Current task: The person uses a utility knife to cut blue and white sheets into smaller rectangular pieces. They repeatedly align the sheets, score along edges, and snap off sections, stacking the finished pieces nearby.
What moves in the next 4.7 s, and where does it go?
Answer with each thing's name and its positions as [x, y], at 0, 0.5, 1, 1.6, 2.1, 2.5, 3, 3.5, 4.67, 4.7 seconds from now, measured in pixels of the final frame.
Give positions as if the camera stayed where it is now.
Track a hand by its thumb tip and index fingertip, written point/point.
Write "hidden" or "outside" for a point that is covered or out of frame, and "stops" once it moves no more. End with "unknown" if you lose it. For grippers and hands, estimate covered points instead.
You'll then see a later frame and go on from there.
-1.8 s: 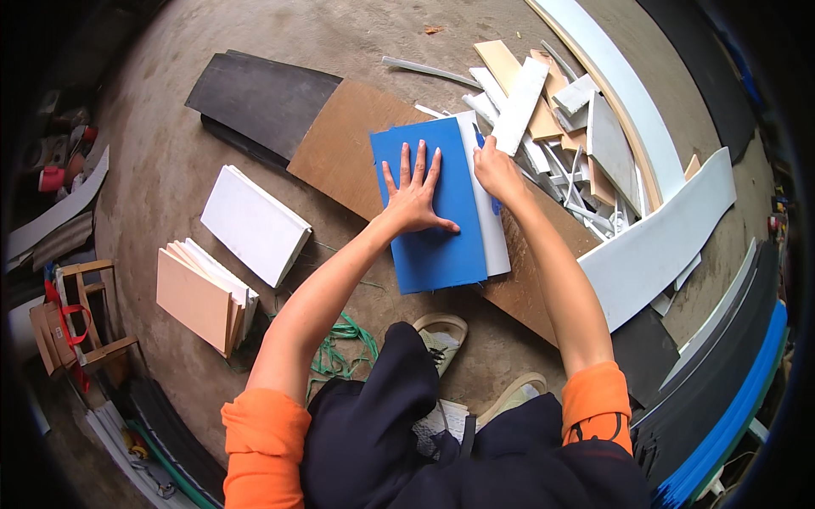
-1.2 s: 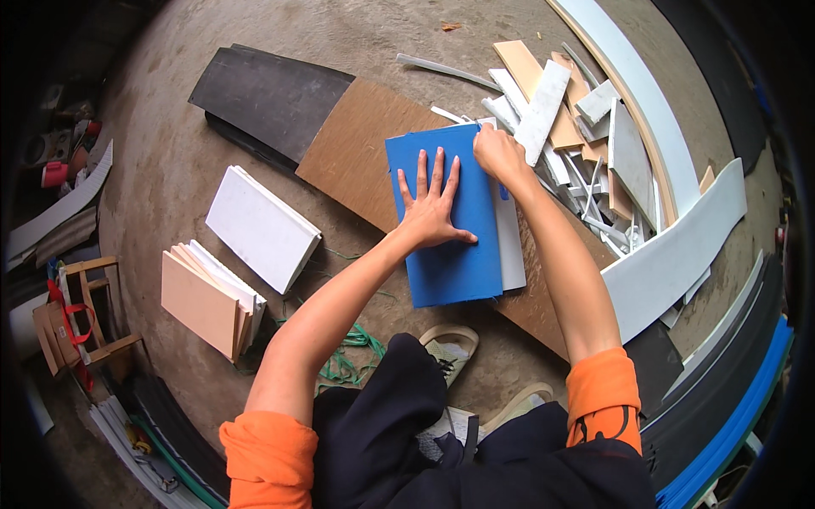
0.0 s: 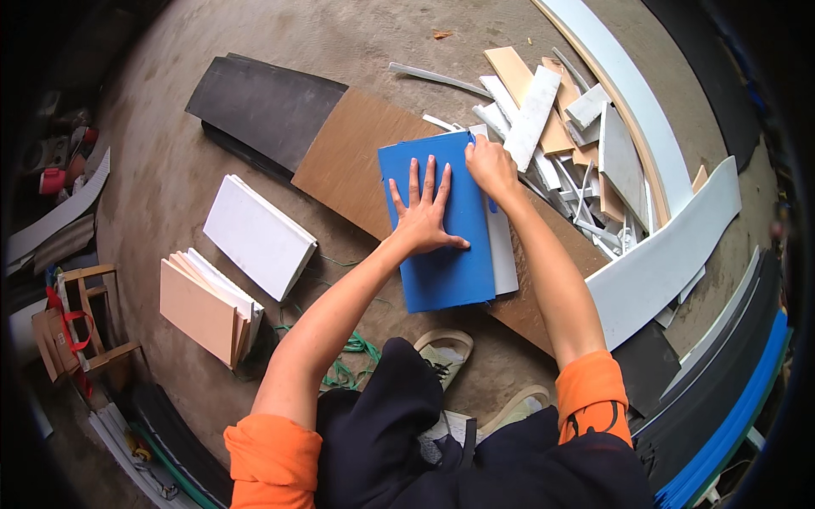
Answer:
blue utility knife: [484, 176] [492, 225] [499, 331] [486, 173] [491, 170] [498, 280] [498, 326] [490, 172] [491, 317] [492, 318]
left hand: [465, 250]/[446, 166] [463, 246]/[444, 163] [466, 239]/[444, 157] [468, 231]/[445, 167] [467, 219]/[447, 167] [464, 210]/[442, 158] [465, 226]/[444, 157] [467, 250]/[449, 165] [459, 239]/[439, 157] unknown
right hand: [471, 145]/[479, 148] [480, 208]/[482, 208] [497, 314]/[502, 314] [475, 146]/[483, 151] [475, 155]/[476, 154] [491, 262]/[495, 256] [493, 311]/[501, 313] [479, 148]/[489, 152] [488, 303]/[494, 302] [487, 307]/[494, 307]

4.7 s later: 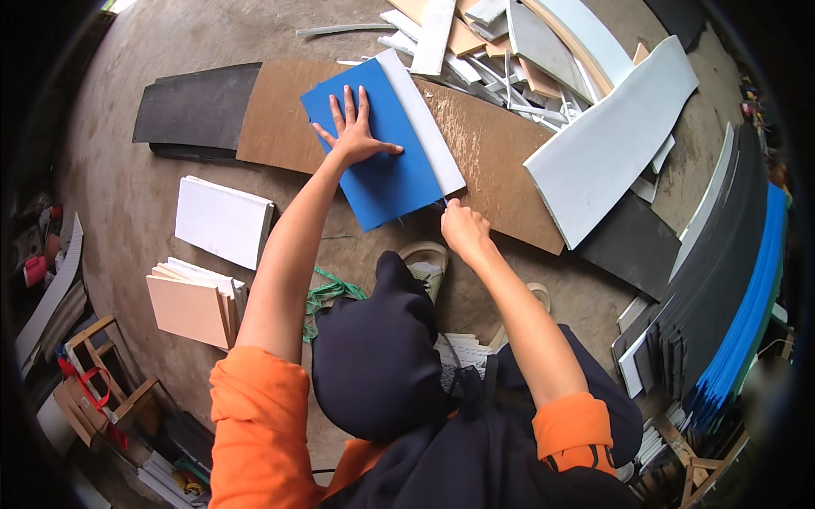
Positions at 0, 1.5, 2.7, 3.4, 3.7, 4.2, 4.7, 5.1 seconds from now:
blue rectangular sheet: [373, 147] [307, 145] stops
white rectangular sheet: [423, 121] [519, 87] [498, 162] [483, 156] [490, 154] [482, 156] [491, 165] [490, 157]
blue utility knife: [456, 220] [617, 159] [579, 141] [545, 128] [546, 117] [543, 124] [538, 136] [542, 138]
right hand: [446, 210]/[456, 210] [581, 134]/[601, 136] [575, 147]/[587, 142] [548, 125]/[542, 144] [545, 110]/[535, 135] [540, 127]/[533, 148] [536, 129]/[548, 129] [536, 138]/[552, 137]

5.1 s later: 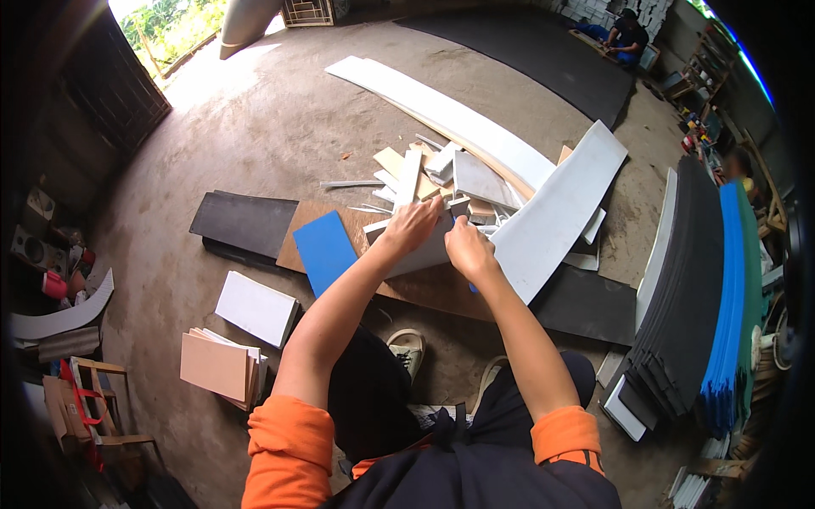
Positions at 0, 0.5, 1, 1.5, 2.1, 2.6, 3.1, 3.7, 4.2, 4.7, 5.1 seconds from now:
white rectangular sheet: [420, 242] [418, 239] [420, 236] [417, 228] [416, 233] [444, 211] [408, 234] [442, 200] [421, 177] [399, 248] [399, 246]
blue utility knife: [457, 233] [457, 252] [455, 258] [446, 271] [456, 307] [557, 220] [563, 221] [537, 219] [504, 235] [446, 260] [443, 250]
narrow white offcut strip: hidden hidden hidden hidden hidden hidden [518, 157] [499, 172] [484, 184] stops
left hand: [433, 217]/[432, 208] [431, 216]/[432, 205] [446, 219]/[438, 206] [444, 213]/[435, 206] [444, 211]/[434, 202] [413, 170]/[410, 163] [375, 190]/[374, 186] [335, 173]/[342, 173] [398, 193]/[383, 181] [379, 273]/[367, 258] [318, 288]/[301, 281]
right hand: [452, 232]/[464, 231] [449, 241]/[458, 239] [445, 243]/[455, 238] [440, 268]/[446, 263] [450, 301]/[457, 297] [541, 237]/[553, 209] [543, 214]/[553, 214] [521, 196]/[531, 199] [492, 224]/[498, 224] [448, 266]/[455, 249] [374, 265]/[373, 244]

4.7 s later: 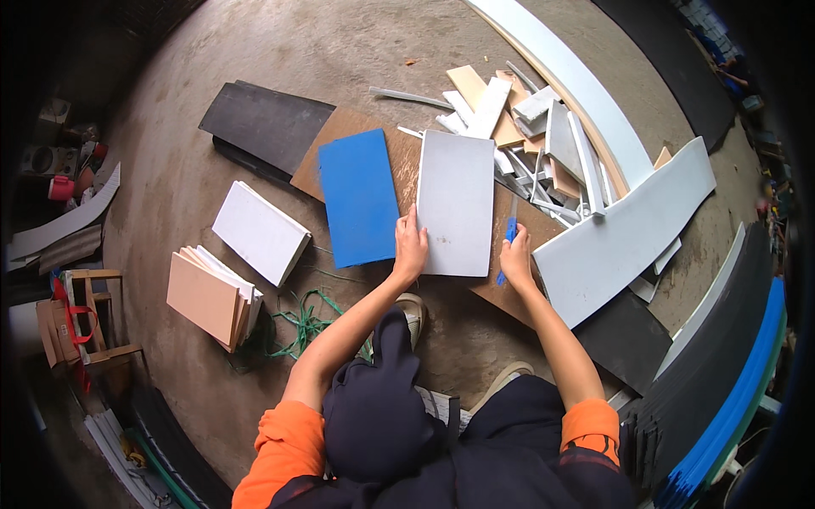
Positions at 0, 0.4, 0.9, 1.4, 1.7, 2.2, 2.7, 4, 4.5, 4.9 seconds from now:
blue rectangular sheet: [359, 197] [366, 199] [417, 182] [456, 209] stops
white rectangular sheet: [456, 204] [457, 202] [475, 174] hidden hidden hidden hidden hidden hidden hidden
left hand: [422, 227]/[411, 203] [341, 226]/[321, 211] [381, 209]/[373, 182] [425, 233]/[416, 202] [423, 237]/[415, 209] [424, 270]/[422, 220] [416, 276]/[422, 227] [419, 278]/[422, 230] [421, 251]/[411, 220] [417, 250]/[412, 221]
right hand: [507, 242]/[521, 223] [418, 216]/[424, 189] [456, 217]/[469, 191] [484, 242]/[497, 223] [486, 242]/[496, 225] [488, 241]/[498, 223] [487, 242]/[495, 221] [476, 253]/[496, 224] [472, 252]/[498, 225] [476, 241]/[492, 234]

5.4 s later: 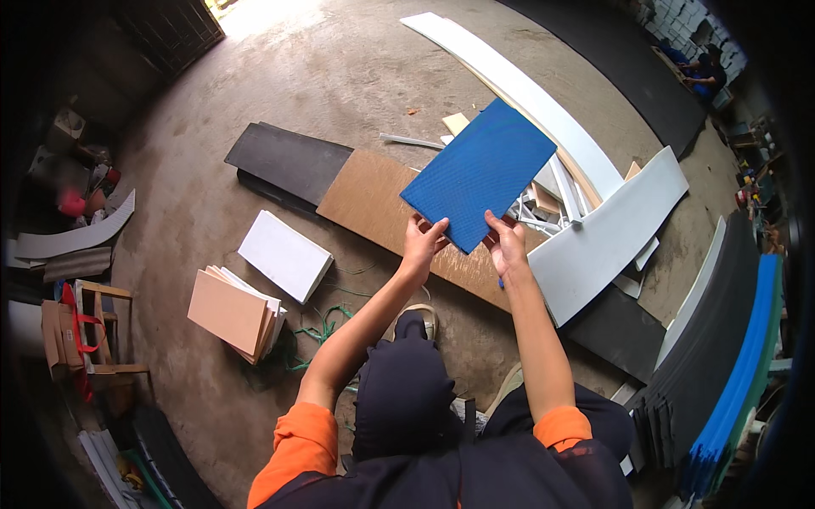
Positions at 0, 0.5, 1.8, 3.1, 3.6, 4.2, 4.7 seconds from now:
blue rectangular sheet: [479, 174] [428, 237] stops
blue utility knife: [503, 277] [505, 252] [497, 225] [497, 225] [497, 225] [497, 225] [517, 215]
left hand: [443, 221]/[429, 212] [374, 245]/[372, 231] [370, 250]/[361, 237] [372, 255]/[363, 236] [372, 257]/[363, 222] [369, 252]/[382, 208] [452, 262]/[446, 212]
right hand: [485, 214]/[489, 211] [504, 247]/[511, 239] [481, 242]/[484, 234] [481, 242]/[484, 233] [480, 244]/[486, 235] [482, 242]/[489, 232] [499, 265]/[510, 245]

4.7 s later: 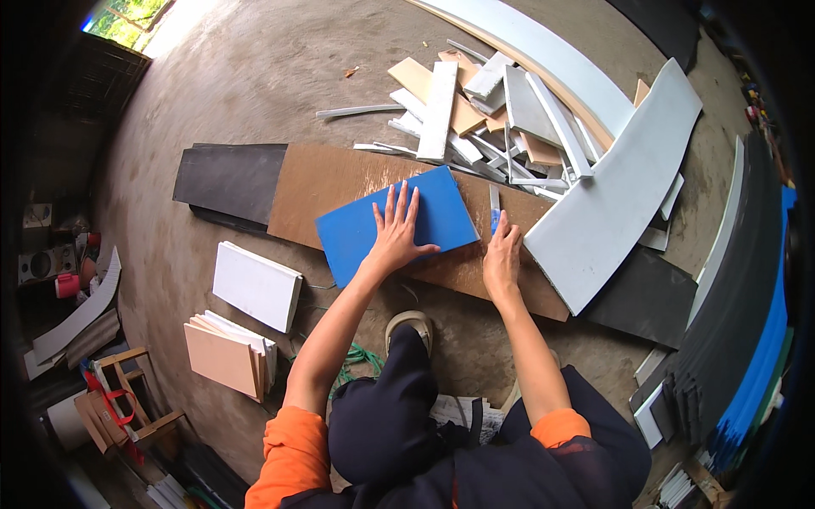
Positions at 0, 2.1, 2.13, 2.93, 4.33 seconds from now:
blue utility knife: [495, 224] [456, 177] [452, 171] [469, 203] [477, 191]
right hand: [496, 243]/[507, 217] [471, 206]/[481, 206] [468, 197]/[478, 197] [482, 229]/[491, 233] [472, 215]/[479, 220]

